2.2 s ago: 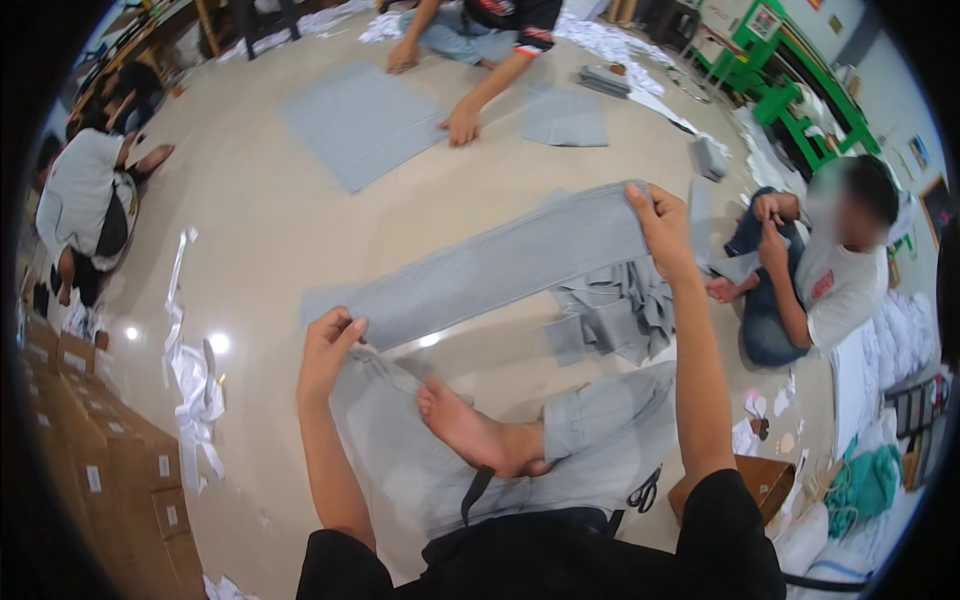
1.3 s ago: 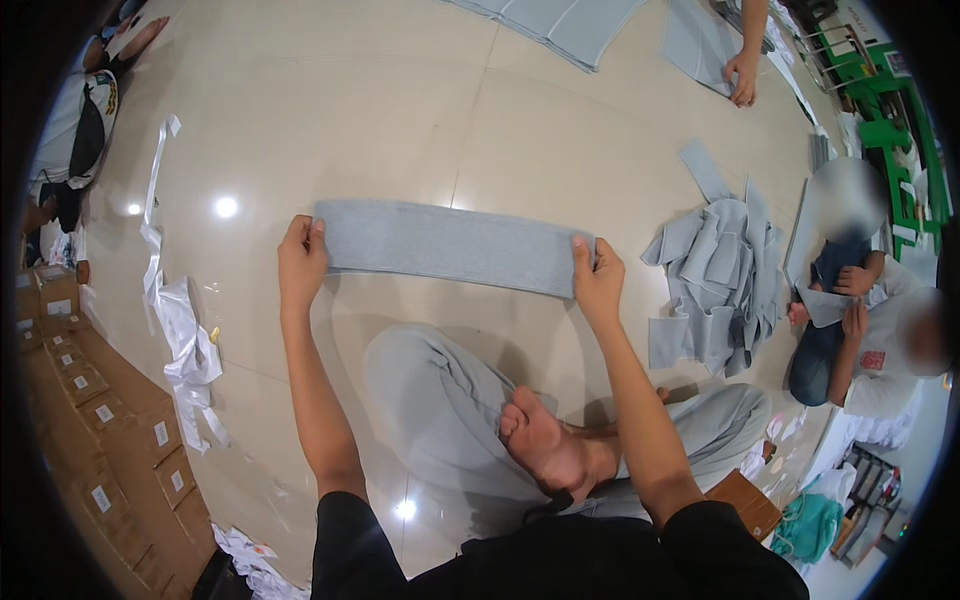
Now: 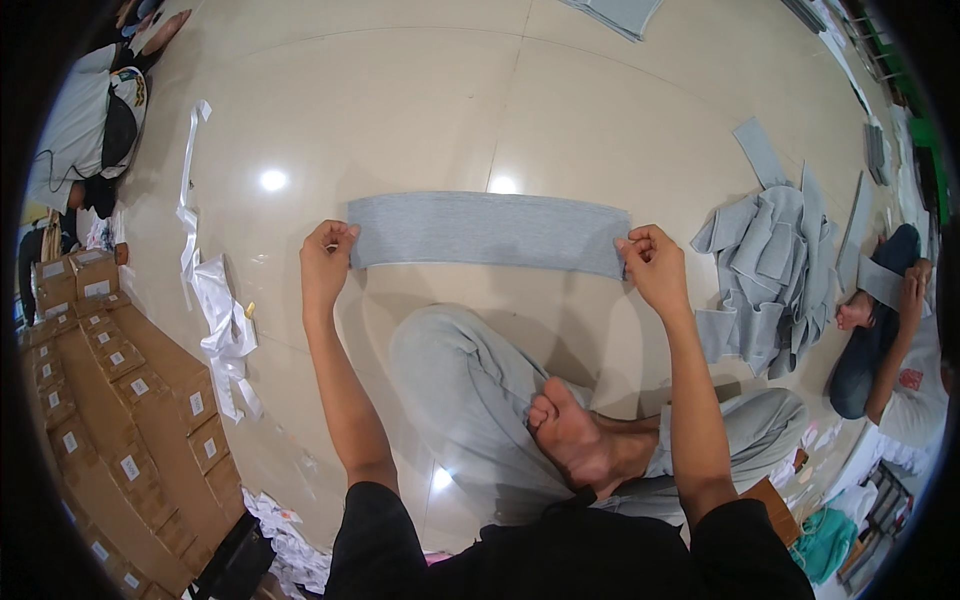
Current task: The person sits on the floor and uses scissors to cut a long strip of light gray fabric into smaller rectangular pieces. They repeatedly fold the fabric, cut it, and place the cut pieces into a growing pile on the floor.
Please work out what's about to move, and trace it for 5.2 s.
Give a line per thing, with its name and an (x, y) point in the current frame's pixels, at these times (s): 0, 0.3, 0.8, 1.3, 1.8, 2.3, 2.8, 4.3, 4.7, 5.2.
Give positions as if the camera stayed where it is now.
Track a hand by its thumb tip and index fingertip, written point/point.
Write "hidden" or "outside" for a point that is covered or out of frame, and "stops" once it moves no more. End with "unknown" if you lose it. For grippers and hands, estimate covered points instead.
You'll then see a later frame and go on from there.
light gray fabric strip: hidden hidden hidden hidden (733, 224) (820, 298) (863, 466) (691, 331) (482, 173) (500, 236)
left hand: (356, 228)/(349, 238) (351, 234)/(346, 242) (355, 243)/(347, 250) (347, 252)/(334, 247) (359, 263)/(354, 267) (565, 290)/(549, 273) (811, 427)/(829, 393) (401, 386)/(404, 362) (295, 251)/(311, 237) (368, 267)/(365, 265)
right hand: (623, 244)/(630, 242) (616, 251)/(626, 245) (612, 269)/(626, 258) (609, 268)/(618, 257) (703, 232)/(724, 229) (803, 305)/(799, 303) (888, 453)/(889, 440) (928, 321)/(912, 317) (695, 209)/(678, 197) (629, 248)/(626, 242)

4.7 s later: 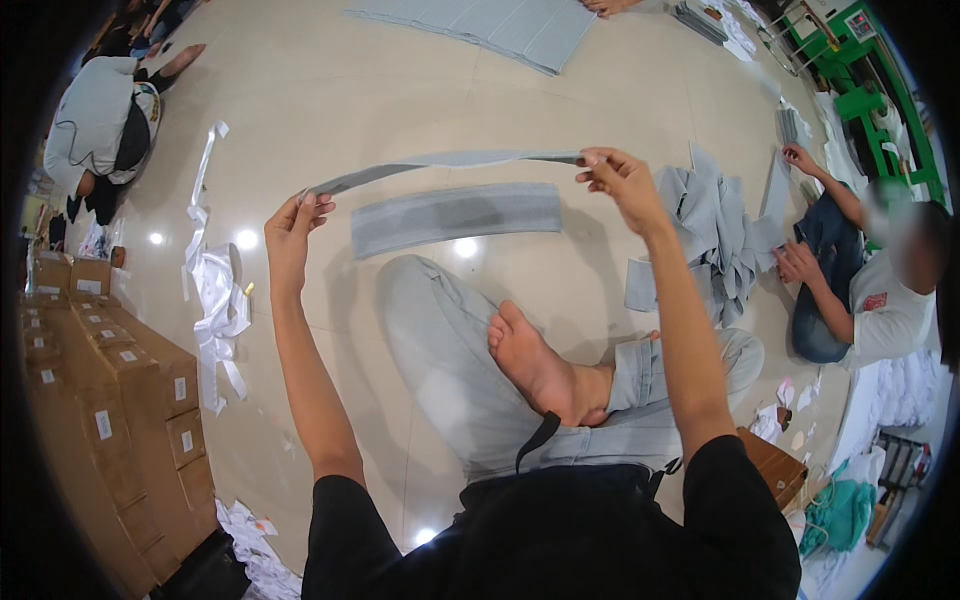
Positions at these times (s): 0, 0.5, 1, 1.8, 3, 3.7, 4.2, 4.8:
light gray fabric strip: (447, 159) (461, 227) (460, 231) (463, 222) (461, 226) (460, 225) (457, 225) (468, 217)
left hand: (315, 198)/(325, 197) (358, 246)/(354, 247) (353, 247)/(348, 246) (547, 246)/(548, 207) (554, 269)/(554, 224) (554, 270)/(554, 224) (561, 264)/(557, 221) (382, 235)/(370, 208)
right hand: (590, 159)/(582, 159) (561, 219)/(560, 219) (561, 222)/(561, 222) (566, 195)/(562, 189) (566, 193)/(564, 191) (561, 185)/(564, 185) (587, 172)/(584, 164) (575, 217)/(574, 200)

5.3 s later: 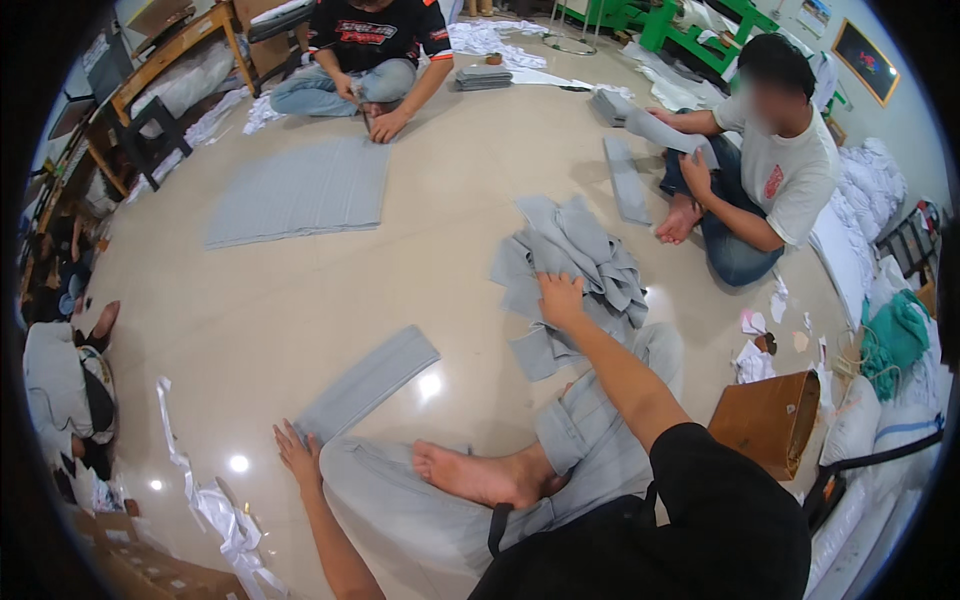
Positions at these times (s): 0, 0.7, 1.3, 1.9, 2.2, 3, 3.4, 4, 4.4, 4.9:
black scissors: hidden hidden (685, 460) (611, 345) (381, 432) (345, 445) (342, 442) (356, 424) (529, 381) (695, 473)
left hand: (313, 432)/(287, 419) (319, 472)/(310, 468) (308, 466)/(310, 468) (313, 466)/(315, 467) (314, 467)/(318, 468) (310, 468)/(315, 469) (308, 468)/(312, 470) (314, 496)/(316, 497) (310, 494)/(294, 491) (436, 365)/(407, 345)
right hand: (542, 302)/(544, 281) (691, 419)/(701, 405) (678, 464)/(684, 456) (614, 378)/(591, 390) (350, 428)/(370, 453) (292, 453)/(326, 457) (290, 450)/(323, 454) (306, 433)/(340, 443) (506, 409)/(524, 411) (673, 496)/(688, 490)

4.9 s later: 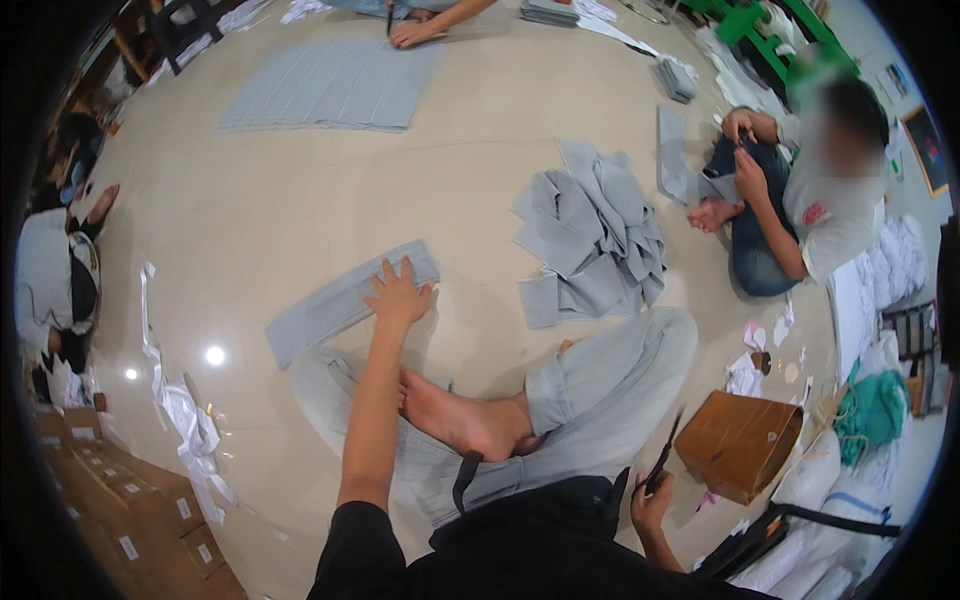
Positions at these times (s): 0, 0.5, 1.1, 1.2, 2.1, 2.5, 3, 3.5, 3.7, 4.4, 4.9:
light gray fabric strip: hidden hidden (543, 232) (549, 225) (526, 350) (548, 338) (544, 362) (544, 348) (548, 359) (541, 354) (324, 260)
black scissors: (662, 459) (609, 481) (601, 481) (601, 481) (601, 481) hidden hidden hidden hidden hidden hidden
left hand: (427, 286)/(400, 259) (428, 274)/(392, 256) (534, 238)/(532, 226) (543, 234)/(534, 223) (540, 308)/(495, 263) (542, 326)/(504, 285) (537, 329)/(506, 287) (536, 329)/(504, 288) (532, 329)/(500, 289) (523, 326)/(490, 285) (114, 149)/(85, 125)
right hand: (638, 477)/(653, 476) (607, 502)/(622, 490) (655, 414)/(663, 406) (658, 368)/(665, 359) (559, 309)/(550, 289) (589, 262)/(573, 267) (573, 309)/(560, 298) (571, 280)/(555, 287) (577, 269)/(565, 282) (582, 251)/(567, 271) (475, 321)/(464, 303)

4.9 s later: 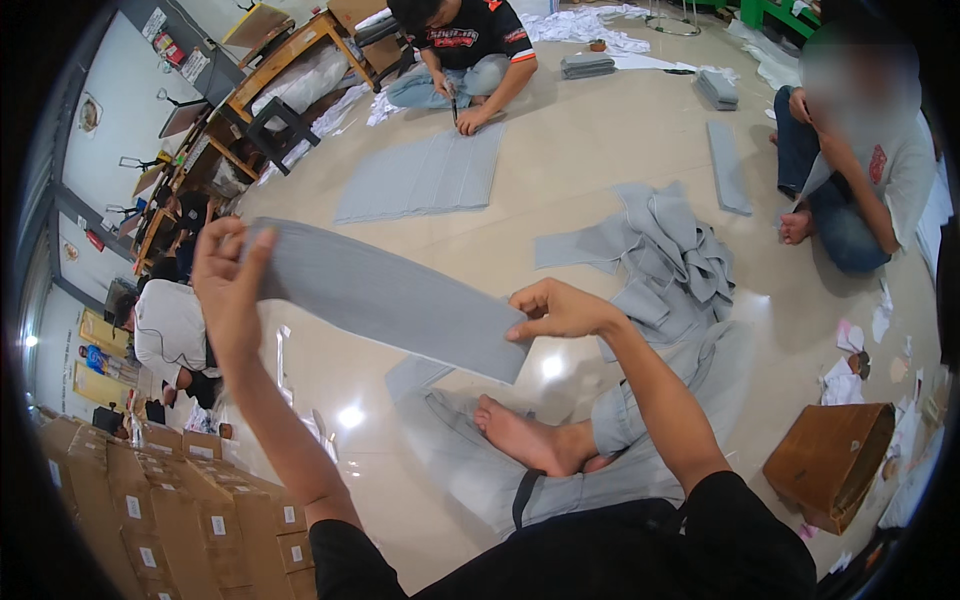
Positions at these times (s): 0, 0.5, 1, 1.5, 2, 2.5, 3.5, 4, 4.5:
light gray fabric strip: (390, 297) (348, 324) (441, 329) (468, 355) (468, 358) (474, 355) (456, 365) (455, 365) (462, 358)
left hand: (268, 241)/(245, 228) (204, 328)/(190, 327) (355, 361)/(345, 364) (394, 382)/(385, 383) (393, 384)/(384, 387) (416, 379)/(404, 367) (503, 337)/(500, 318) (503, 336)/(500, 318) (511, 342)/(512, 313)
right hand: (512, 341)/(509, 331) (487, 309)/(486, 301) (500, 271)/(506, 272) (517, 301)/(523, 299) (515, 303)/(523, 302) (510, 317)/(511, 305) (516, 304)/(509, 305) (515, 303)/(514, 302) (554, 284)/(557, 280)

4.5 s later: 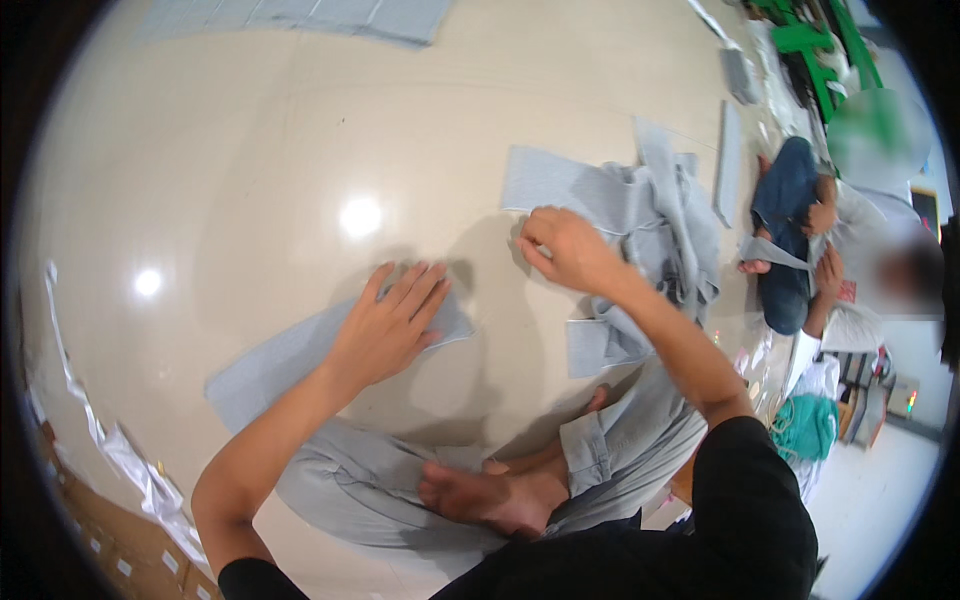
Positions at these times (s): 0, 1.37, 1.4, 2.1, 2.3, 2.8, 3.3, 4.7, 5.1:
light gray fabric strip: (562, 186) (425, 244) (410, 247) (367, 250) (309, 273) (322, 336) (323, 343) (310, 359) (290, 388)
left hand: (435, 335)/(440, 282) (305, 280)/(301, 280) (299, 285)/(290, 282) (255, 316)/(237, 299) (194, 359)/(189, 349) (219, 388)/(219, 388) (217, 394)/(222, 402) (221, 399)/(218, 398) (223, 400)/(223, 401)
right hand: (527, 248)/(532, 242) (529, 218)/(545, 198) (522, 219)/(538, 199) (491, 192)/(507, 184) (472, 210)/(482, 208) (450, 272)/(454, 274) (453, 280)/(460, 282) (408, 216)/(409, 203) (211, 378)/(209, 364)

